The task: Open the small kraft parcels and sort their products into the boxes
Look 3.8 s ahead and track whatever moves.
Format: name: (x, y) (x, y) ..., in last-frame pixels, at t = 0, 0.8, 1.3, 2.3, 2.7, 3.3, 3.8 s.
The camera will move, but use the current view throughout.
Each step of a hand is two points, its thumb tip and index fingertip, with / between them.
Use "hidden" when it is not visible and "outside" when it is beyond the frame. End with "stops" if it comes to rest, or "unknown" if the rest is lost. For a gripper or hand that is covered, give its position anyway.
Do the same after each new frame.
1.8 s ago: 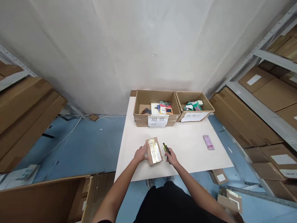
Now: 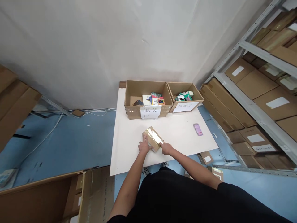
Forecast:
small kraft parcel: (153, 139) (162, 135) (168, 133) (167, 133) (173, 133) (170, 133) (169, 133)
yellow and black utility knife: (161, 145) (173, 130) (182, 133) (177, 130) (180, 126) (182, 128) (184, 135)
left hand: (153, 147)/(148, 135) (169, 141)/(161, 136) (168, 137)/(166, 131) (165, 135)/(159, 131) (168, 140)/(174, 131) (172, 137)/(169, 133) (171, 138)/(169, 133)
right hand: (161, 151)/(158, 145) (169, 133)/(174, 127) (181, 132)/(180, 133) (173, 132)/(176, 130) (176, 129)/(179, 127) (181, 128)/(180, 128) (183, 134)/(183, 135)

